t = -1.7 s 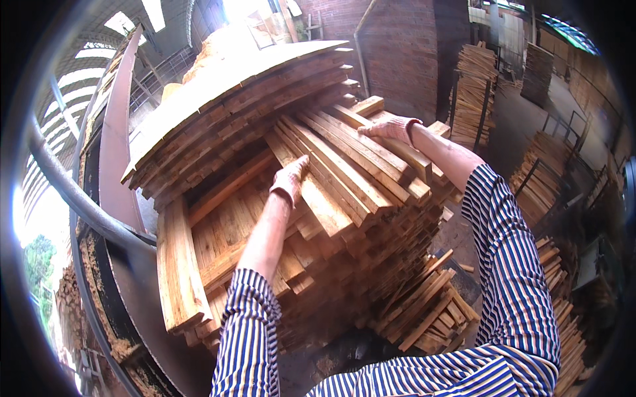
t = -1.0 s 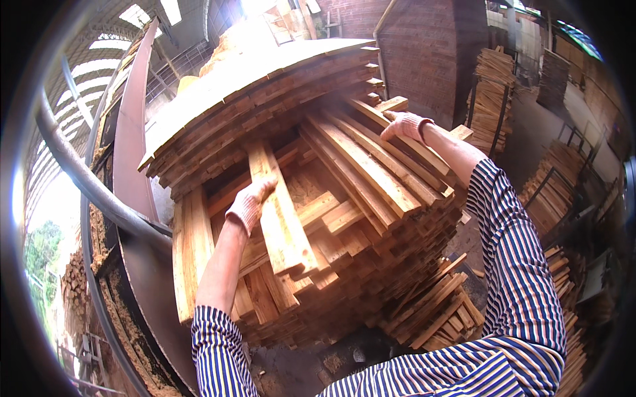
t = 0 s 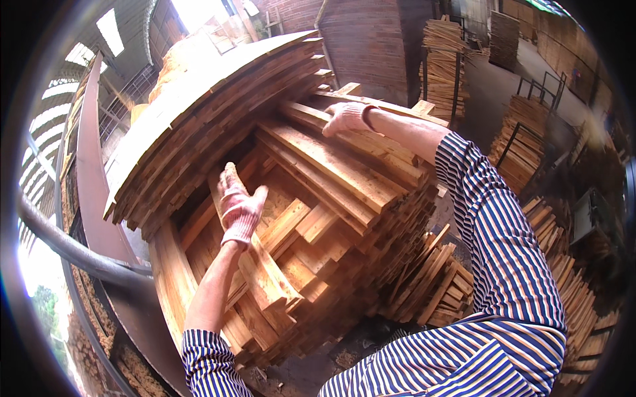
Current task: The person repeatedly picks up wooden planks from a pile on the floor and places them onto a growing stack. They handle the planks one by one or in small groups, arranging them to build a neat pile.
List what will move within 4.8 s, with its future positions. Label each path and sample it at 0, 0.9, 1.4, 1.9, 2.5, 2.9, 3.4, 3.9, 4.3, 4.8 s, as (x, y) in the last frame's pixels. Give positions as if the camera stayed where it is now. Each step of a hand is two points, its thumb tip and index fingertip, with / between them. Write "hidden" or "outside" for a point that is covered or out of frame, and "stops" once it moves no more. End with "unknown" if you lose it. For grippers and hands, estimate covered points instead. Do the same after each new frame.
narrow pale wooden plank: (248, 243) (248, 243) (248, 243) (248, 243) (248, 243) (248, 243) (248, 236) (244, 238) (215, 272) (207, 283)
wide wooden plank: (310, 184) (307, 185) (289, 194) (288, 200) (273, 218) (277, 214) (272, 218) (269, 222) (238, 258) (230, 271)
speckled wooden plank: (333, 167) (333, 167) (333, 167) hidden hidden hidden (296, 203) (288, 206) (254, 242) (246, 259)
dark-flecked wooden plank: (358, 144) (387, 129) (324, 170) (338, 155) (338, 155) (339, 148) (321, 197) (311, 194) (274, 233) (270, 248)
left hand: (261, 189)/(231, 168) (272, 171)/(277, 174) (276, 164)/(279, 172) (260, 182)/(267, 187) (254, 203)/(248, 200) (241, 186)/(221, 177) (233, 216)/(233, 221) (233, 213)/(239, 218) (201, 249)/(197, 252) (166, 291)/(177, 292)
right hand: (326, 135)/(327, 116) (345, 124)/(341, 113) (310, 163)/(307, 141) (285, 182)/(297, 169) (272, 181)/(279, 174) (318, 148)/(316, 136) (284, 169)/(285, 164) (269, 174)/(273, 170) (231, 215)/(242, 197) (227, 217)/(238, 211)

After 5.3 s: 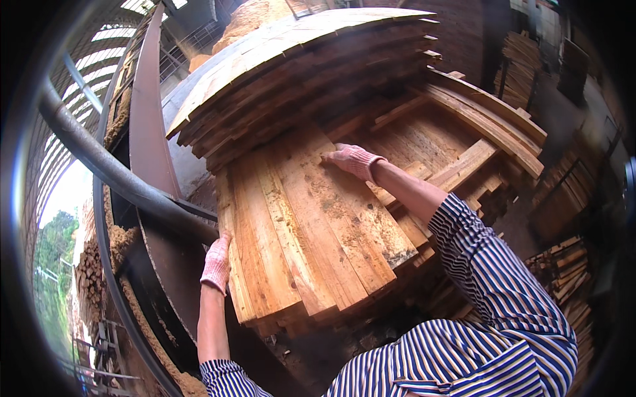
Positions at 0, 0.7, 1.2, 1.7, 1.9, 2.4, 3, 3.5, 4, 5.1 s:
slim wooden plank: (489, 129) (501, 131) (444, 154) (405, 185) (405, 185) hidden hidden hidden hidden hidden
smooth wooden plank: (492, 116) (492, 116) (492, 116) (492, 116) (502, 114) (370, 172) (376, 172) stops
thick wooden plank: (494, 103) (494, 103) (494, 103) (494, 103) (494, 103) (494, 103) (496, 103) (398, 180) (399, 195) hidden
left hand: (227, 232)/(238, 236) (387, 322)/(377, 271) (381, 293)/(383, 259) (377, 291)/(370, 258) (393, 285)/(380, 252) (381, 290)/(352, 267) (340, 292)/(313, 286) (320, 302)/(295, 294) (339, 315)/(339, 310) (455, 300)/(446, 292)
right hand: (332, 164)/(328, 160) (448, 110)/(449, 105) (397, 138)/(388, 127) (430, 112)/(428, 103) (475, 96)/(475, 89) (341, 149)/(346, 147) (481, 103)/(473, 84) (366, 136)/(368, 131) (361, 132)/(363, 123) (468, 318)/(474, 320)

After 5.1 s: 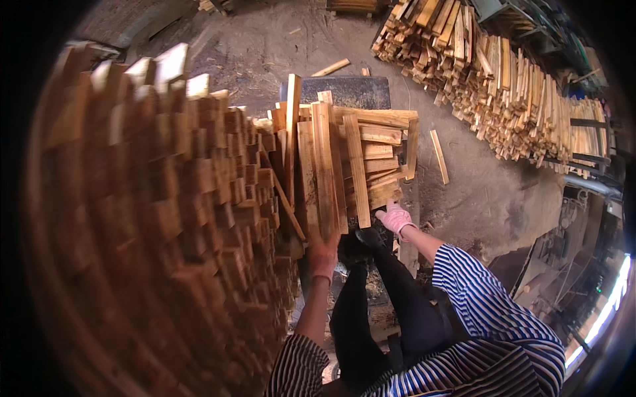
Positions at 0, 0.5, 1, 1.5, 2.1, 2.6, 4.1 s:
small bunch of wooden planks: (323, 169) (329, 160) (333, 165) (355, 225) (372, 236) hidden hidden
left hand: (335, 230)/(315, 225) (320, 198)/(298, 194) (346, 203)/(326, 199) (357, 238)/(339, 236) (373, 249)/(360, 238) unknown
right hand: (377, 213)/(388, 199) (356, 186)/(375, 172) (333, 192)/(345, 182) (361, 234)/(353, 236) (371, 247)/(363, 234) unknown

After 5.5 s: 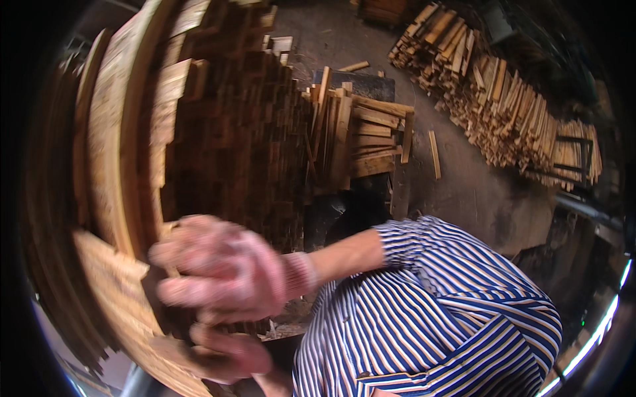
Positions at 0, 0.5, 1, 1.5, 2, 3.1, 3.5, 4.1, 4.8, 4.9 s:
thin wooden stick: (307, 142) (307, 142) (339, 142) hidden hidden hidden hidden hidden hidden hidden
bunch of wooden planks: (338, 139) (338, 139) (338, 139) (338, 139) (342, 137) (363, 158) (344, 79) (88, 229) (151, 357) (151, 348)
left hand: (208, 319)/(183, 317) (323, 174)/(312, 175) (359, 189)/(350, 183) (312, 176)/(319, 187) (347, 186)/(348, 194) (363, 174)/(352, 171) (349, 111)/(336, 106) (138, 290)/(133, 158) (122, 369)/(114, 330) (123, 363)/(114, 324)
right hand: (206, 326)/(168, 293) (352, 172)/(359, 163) (336, 163)/(338, 162) (370, 170)/(383, 164) (349, 150)/(351, 145) (365, 160)/(362, 155) (370, 135)/(370, 97) unknown

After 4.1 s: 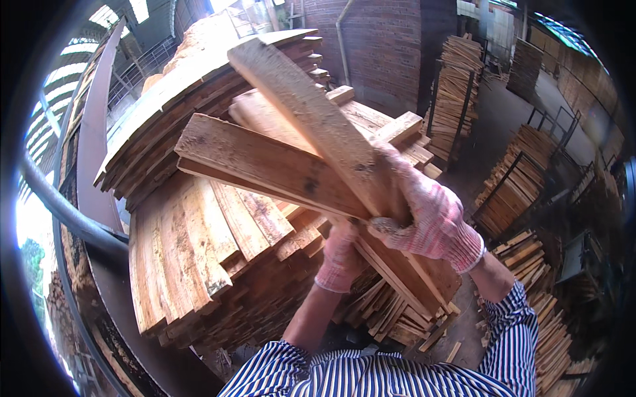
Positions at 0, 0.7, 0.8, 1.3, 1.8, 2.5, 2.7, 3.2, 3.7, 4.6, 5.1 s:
bunch of wooden planks: (323, 184) (238, 246) (243, 245) (253, 205) (241, 223) (260, 215) (250, 195) (342, 156) hidden hidden hidden
large bunch of wooden planks: hidden hidden hidden hidden hidden hidden hidden hidden (414, 279) (393, 293) (395, 298)
left hand: (348, 226)/(367, 196) (194, 219)/(212, 208) (196, 220)/(214, 208) (219, 175)/(244, 172) (205, 189)/(238, 195) (209, 179)/(245, 185) (204, 171)/(234, 173) (322, 227)/(313, 195) (361, 317)/(353, 308) (384, 305)/(375, 297) (382, 306)/(383, 307)
right hand: (377, 229)/(385, 148) (279, 164)/(273, 142) (272, 162)/(266, 156) (242, 180)/(248, 149) (240, 159)/(245, 144) (257, 158)/(260, 149) (228, 206)/(222, 176) (316, 129)/(315, 119) (433, 255)/(434, 259) (390, 311)/(393, 318) (394, 313)/(394, 313)

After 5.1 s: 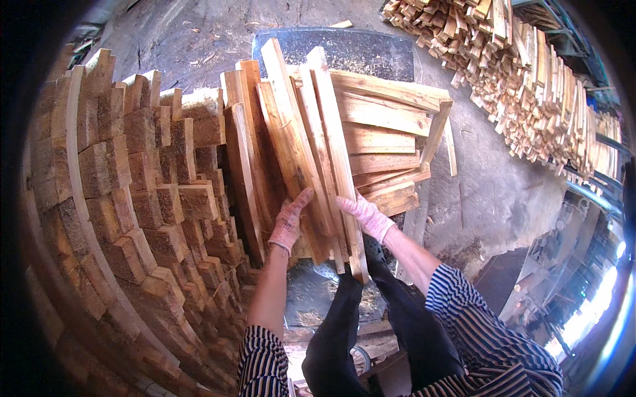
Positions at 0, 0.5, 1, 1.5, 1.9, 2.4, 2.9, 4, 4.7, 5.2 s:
large bunch of wooden planks: (310, 164) (326, 207) (350, 338) (353, 337) hidden hidden hidden hidden hidden hidden
left hand: (304, 197)/(308, 190) (313, 237)/(326, 233) (340, 322)/(323, 297) (353, 346)/(352, 327) unknown
right hand: (337, 200)/(337, 184) (341, 247)/(338, 224) (360, 326)/(347, 316) (372, 346)/(354, 317) unknown

